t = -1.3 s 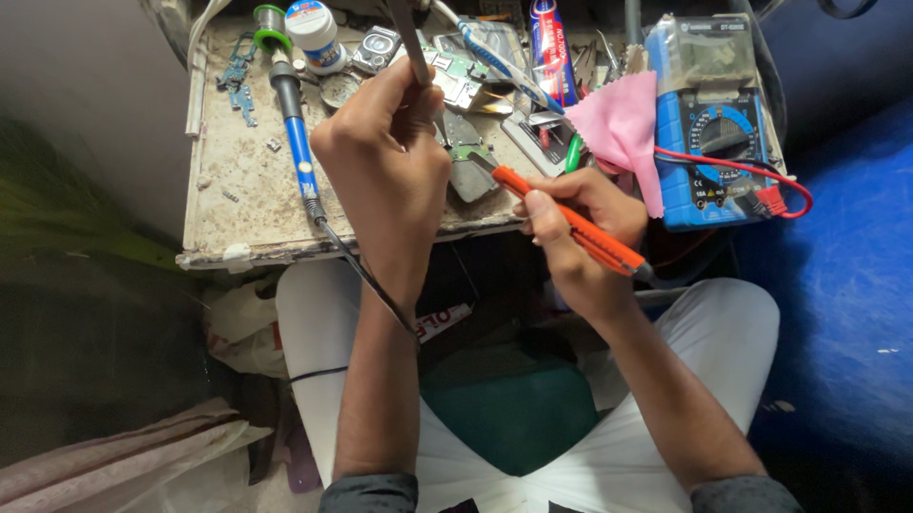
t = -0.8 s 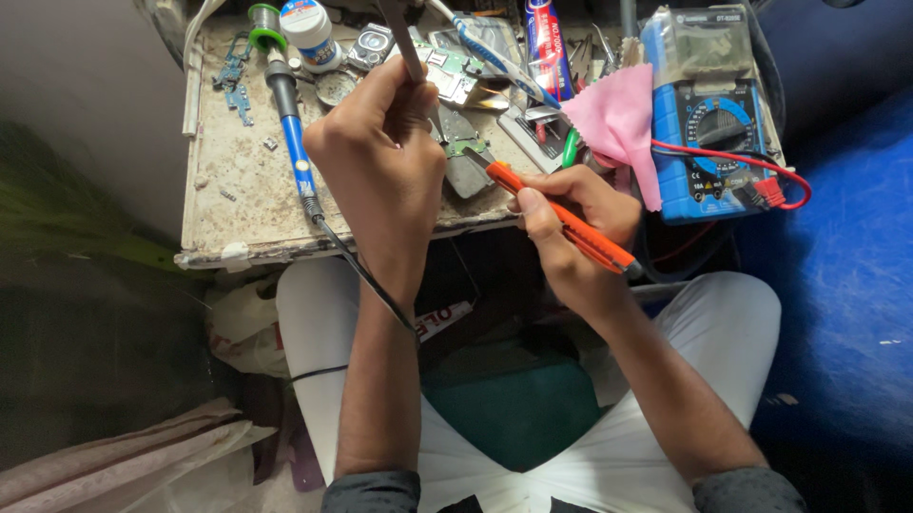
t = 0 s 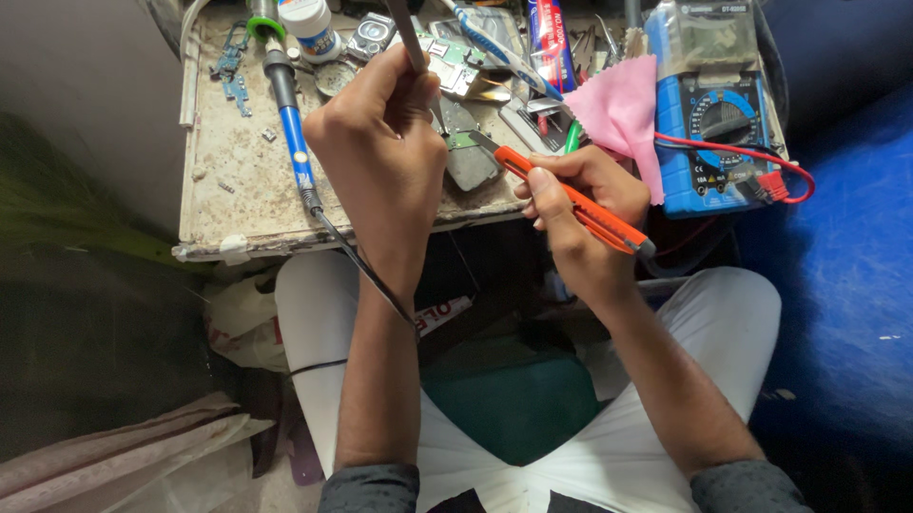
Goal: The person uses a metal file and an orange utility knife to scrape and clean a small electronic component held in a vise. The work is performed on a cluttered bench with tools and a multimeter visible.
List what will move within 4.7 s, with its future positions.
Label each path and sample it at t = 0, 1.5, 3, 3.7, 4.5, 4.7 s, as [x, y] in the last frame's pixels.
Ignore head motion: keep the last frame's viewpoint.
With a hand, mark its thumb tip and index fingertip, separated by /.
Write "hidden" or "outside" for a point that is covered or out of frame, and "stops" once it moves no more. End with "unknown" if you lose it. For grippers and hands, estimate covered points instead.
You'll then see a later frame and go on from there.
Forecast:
orange utility knife: [571, 198] [572, 204] [558, 216] stops

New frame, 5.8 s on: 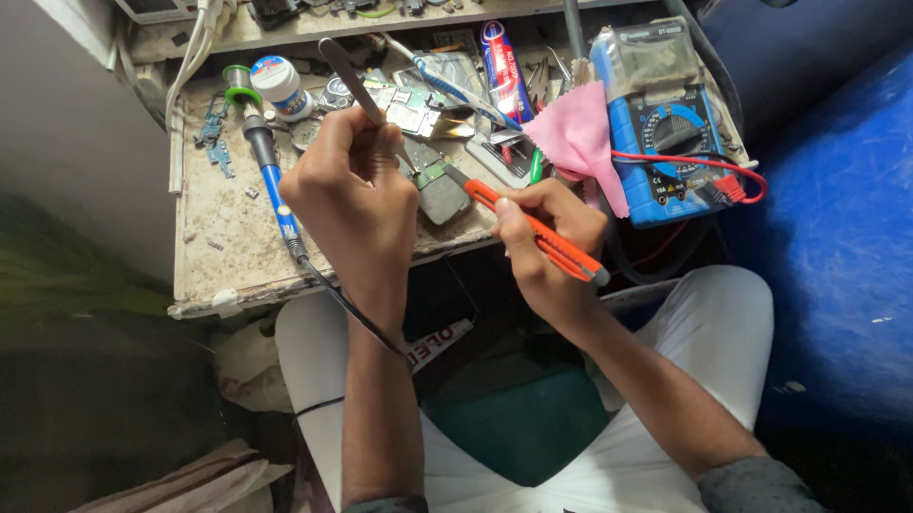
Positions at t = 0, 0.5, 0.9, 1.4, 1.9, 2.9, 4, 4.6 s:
orange utility knife: [532, 228] [535, 226] [528, 234] [536, 229] [556, 185] [441, 77] [548, 202] [544, 202]
metal tweezers: [368, 104] [370, 103] [372, 101] [376, 101] [396, 117] [412, 139] [391, 117] [395, 113]
left hand: [389, 124]/[380, 120] [389, 124]/[380, 119] [391, 126]/[381, 119] [393, 125]/[382, 119] [410, 138]/[398, 133] [424, 152]/[409, 147] [414, 138]/[399, 140] [413, 132]/[401, 132]
right hand: [501, 206]/[501, 211] [504, 206]/[501, 209] [506, 206]/[504, 211] [511, 202]/[507, 209] [532, 164]/[520, 141] [417, 99]/[409, 71] [513, 189]/[499, 182] [505, 188]/[495, 180]

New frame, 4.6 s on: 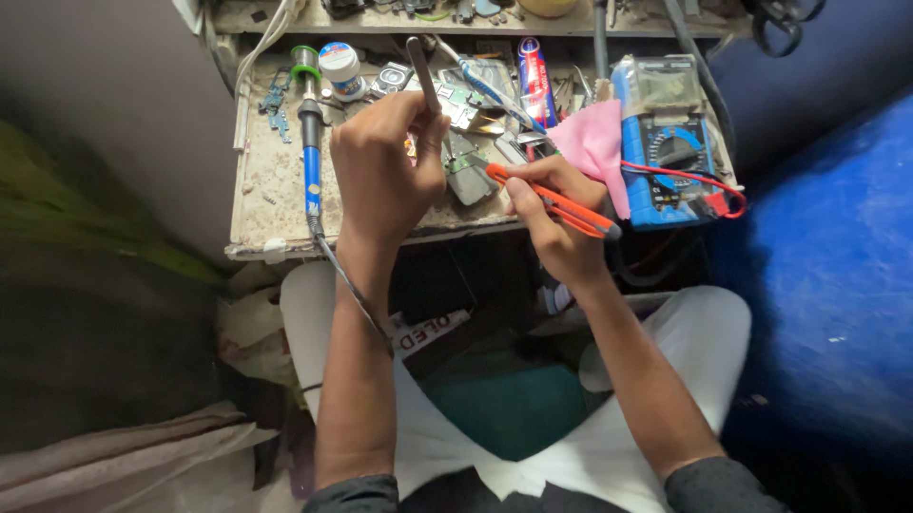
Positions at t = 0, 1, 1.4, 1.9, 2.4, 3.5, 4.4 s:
orange utility knife: [549, 198] [548, 210] [552, 212] [552, 211] [543, 210] [551, 218] [526, 267]
right hand: [517, 180]/[508, 173] [512, 194]/[512, 174] [516, 197]/[517, 181] [516, 191]/[519, 183] [509, 189]/[511, 180] [515, 196]/[515, 185] [503, 263]/[498, 235]

